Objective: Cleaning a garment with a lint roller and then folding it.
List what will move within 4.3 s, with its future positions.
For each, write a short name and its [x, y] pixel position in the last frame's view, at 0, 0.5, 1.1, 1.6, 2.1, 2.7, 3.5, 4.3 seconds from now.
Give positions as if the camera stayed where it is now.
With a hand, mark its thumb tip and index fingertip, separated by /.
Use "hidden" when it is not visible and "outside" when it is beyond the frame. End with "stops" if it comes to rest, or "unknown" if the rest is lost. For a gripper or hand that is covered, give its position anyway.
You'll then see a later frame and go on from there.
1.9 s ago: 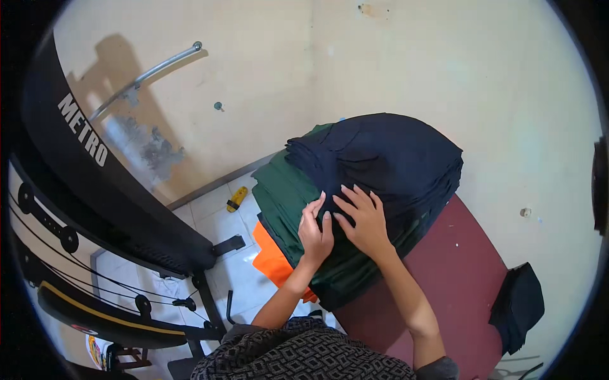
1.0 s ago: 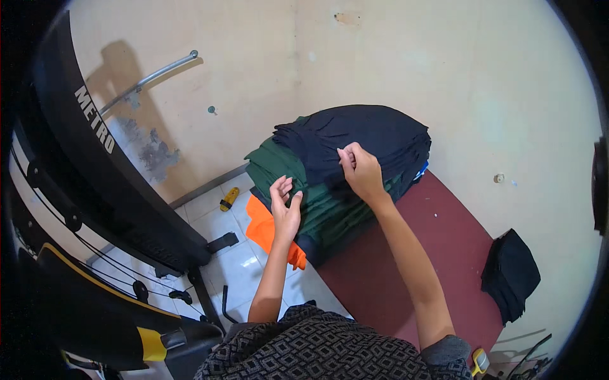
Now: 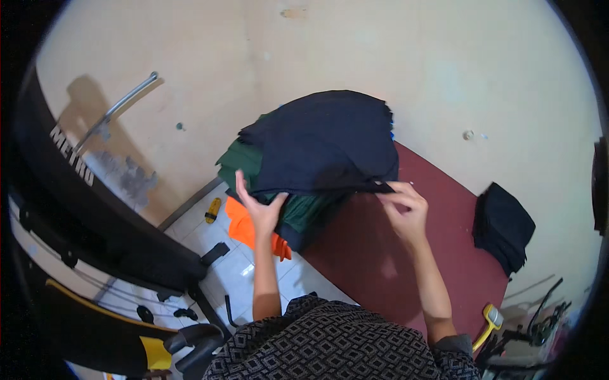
dark navy shorts: [324, 157] [494, 282] [435, 281] [421, 278] [415, 277] [423, 281] [422, 273] [419, 273]
yellow lint roller: [490, 324] [490, 324] [490, 324] [490, 324] [489, 320] [413, 230] [414, 239] [394, 275]
left hand: [283, 190]/[247, 178] [440, 304]/[448, 275] [364, 276]/[359, 262] [346, 268]/[337, 262] [348, 262]/[340, 259] [369, 266]/[375, 242] [375, 248]/[385, 231] [374, 247]/[386, 229]
right hand: [385, 198]/[380, 191] [570, 224]/[576, 216] [412, 220]/[409, 210] [445, 344]/[453, 338] [476, 331]/[489, 326] [405, 250]/[416, 239] [401, 259]/[415, 253] [374, 297]/[390, 292]

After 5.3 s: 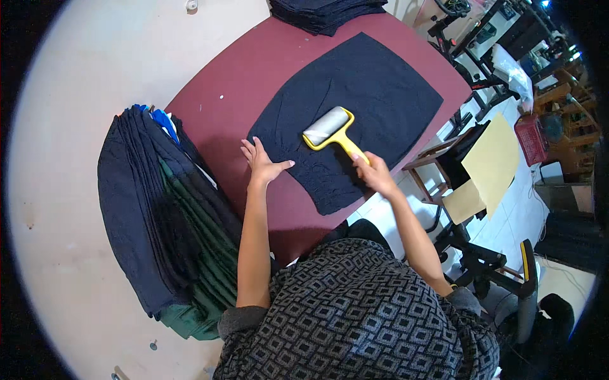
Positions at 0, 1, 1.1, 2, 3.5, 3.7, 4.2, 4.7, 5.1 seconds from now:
dark navy shorts: hidden [343, 118] [341, 119] [359, 104] [373, 90] [369, 95] stops
yellow lint roller: [335, 134] [324, 89] [355, 108] [353, 59] [442, 110] [403, 67] [406, 68] [433, 67] [434, 67]
right hand: [356, 156]/[360, 169] [343, 96]/[350, 113] [377, 118]/[381, 134] [369, 69]/[376, 91] [454, 130]/[455, 148] [419, 81]/[421, 104] [426, 81]/[427, 91] [445, 87]/[450, 90] [424, 116]/[432, 113]

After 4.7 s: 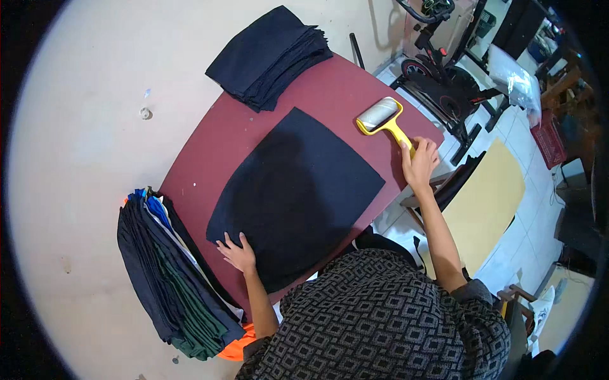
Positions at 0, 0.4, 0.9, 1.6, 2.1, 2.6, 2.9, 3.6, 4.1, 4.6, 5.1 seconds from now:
dark navy shorts: [290, 198] [290, 200] [280, 210] [259, 227] [259, 232] [282, 215] [288, 209] stops
yellow lint roller: [387, 123] [386, 124] [386, 124] [386, 124] [386, 124] [386, 124] [385, 124] [301, 218] [253, 176] [339, 245] [264, 155]
right hand: [405, 145]/[415, 145] [377, 187]/[387, 182] [323, 213]/[323, 210] [266, 283]/[263, 281] [278, 293]/[277, 291] [336, 227]/[335, 225] [394, 166]/[395, 150] [322, 229]/[309, 213] [269, 191]/[257, 176] [358, 258]/[346, 245] [283, 164]/[269, 152]

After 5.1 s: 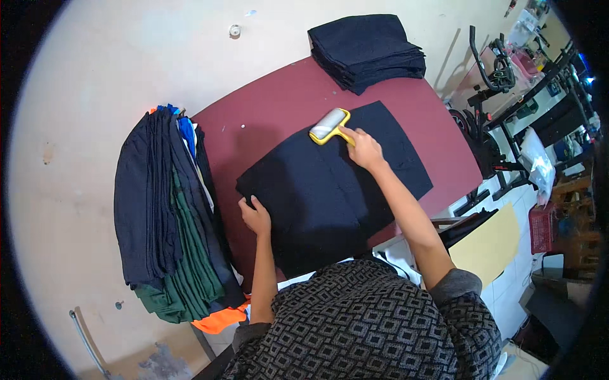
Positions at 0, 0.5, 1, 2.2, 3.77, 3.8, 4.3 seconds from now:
yellow lint roller: [335, 130] [394, 171] [392, 147] [395, 189] [480, 155] [478, 151] [452, 144]
left hand: [253, 195]/[246, 197] [248, 200]/[241, 202] [248, 202]/[236, 200] [296, 215]/[296, 217] [279, 260]/[269, 256] [280, 256]/[272, 251] [422, 187]/[415, 183]
right hand: [353, 146]/[345, 129] [400, 193]/[401, 173] [397, 170]/[395, 149] [419, 187]/[399, 188] [491, 174]/[488, 155] [487, 172]/[485, 153] [453, 165]/[457, 145]

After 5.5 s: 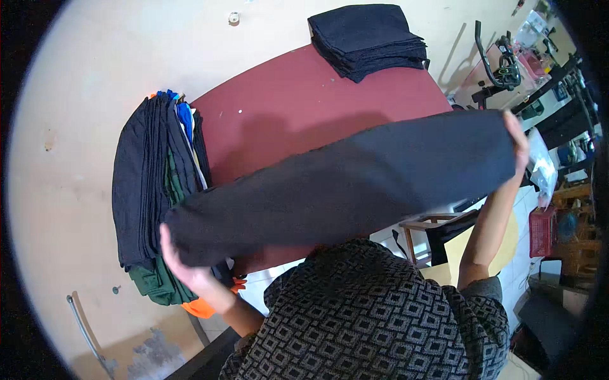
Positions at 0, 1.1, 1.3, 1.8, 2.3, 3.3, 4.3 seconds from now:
dark navy shorts: [343, 185] [344, 176] [347, 180] [343, 181] [347, 184] hidden [322, 179]
yellow lint roller: hidden [370, 181] [323, 191] [313, 198] [297, 160] [295, 235] [361, 244]
left hand: [171, 231]/[175, 214] [276, 233]/[266, 232] [273, 216]/[266, 215] [293, 218]/[267, 173] [291, 221]/[274, 171] unknown
right hand: [503, 116]/[490, 109] [396, 207]/[391, 187] [344, 214]/[335, 196] [326, 215]/[322, 200] [297, 181]/[303, 168] [305, 257]/[300, 239] [365, 262]/[367, 244]

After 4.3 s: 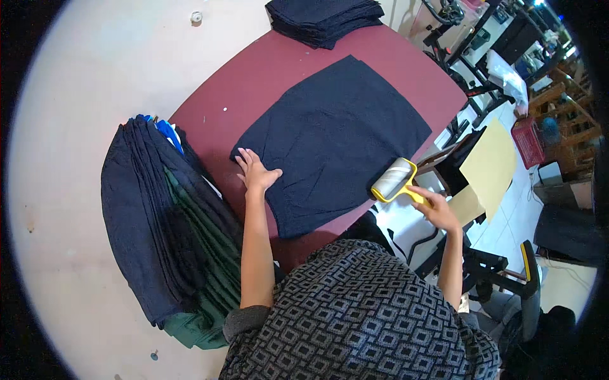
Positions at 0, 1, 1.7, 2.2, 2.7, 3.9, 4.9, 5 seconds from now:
dark navy shorts: [331, 147] [331, 143] [345, 147] [349, 142] [347, 148] [353, 143] [365, 125] [363, 127]
yellow lint roller: [401, 185] [427, 152] [407, 53] stops
left hand: [280, 172]/[246, 149] [275, 179]/[244, 153] [299, 203]/[267, 175] [269, 176]/[254, 167] [276, 188]/[258, 182] [340, 123]/[334, 118] [343, 72]/[340, 68] [341, 72]/[338, 67]
right hand: [410, 203]/[404, 185] [437, 170]/[431, 153] [408, 65]/[408, 56] [354, 74]/[349, 68] [356, 74]/[353, 69] [431, 124]/[434, 115] [428, 132]/[435, 124] [427, 130]/[434, 123]

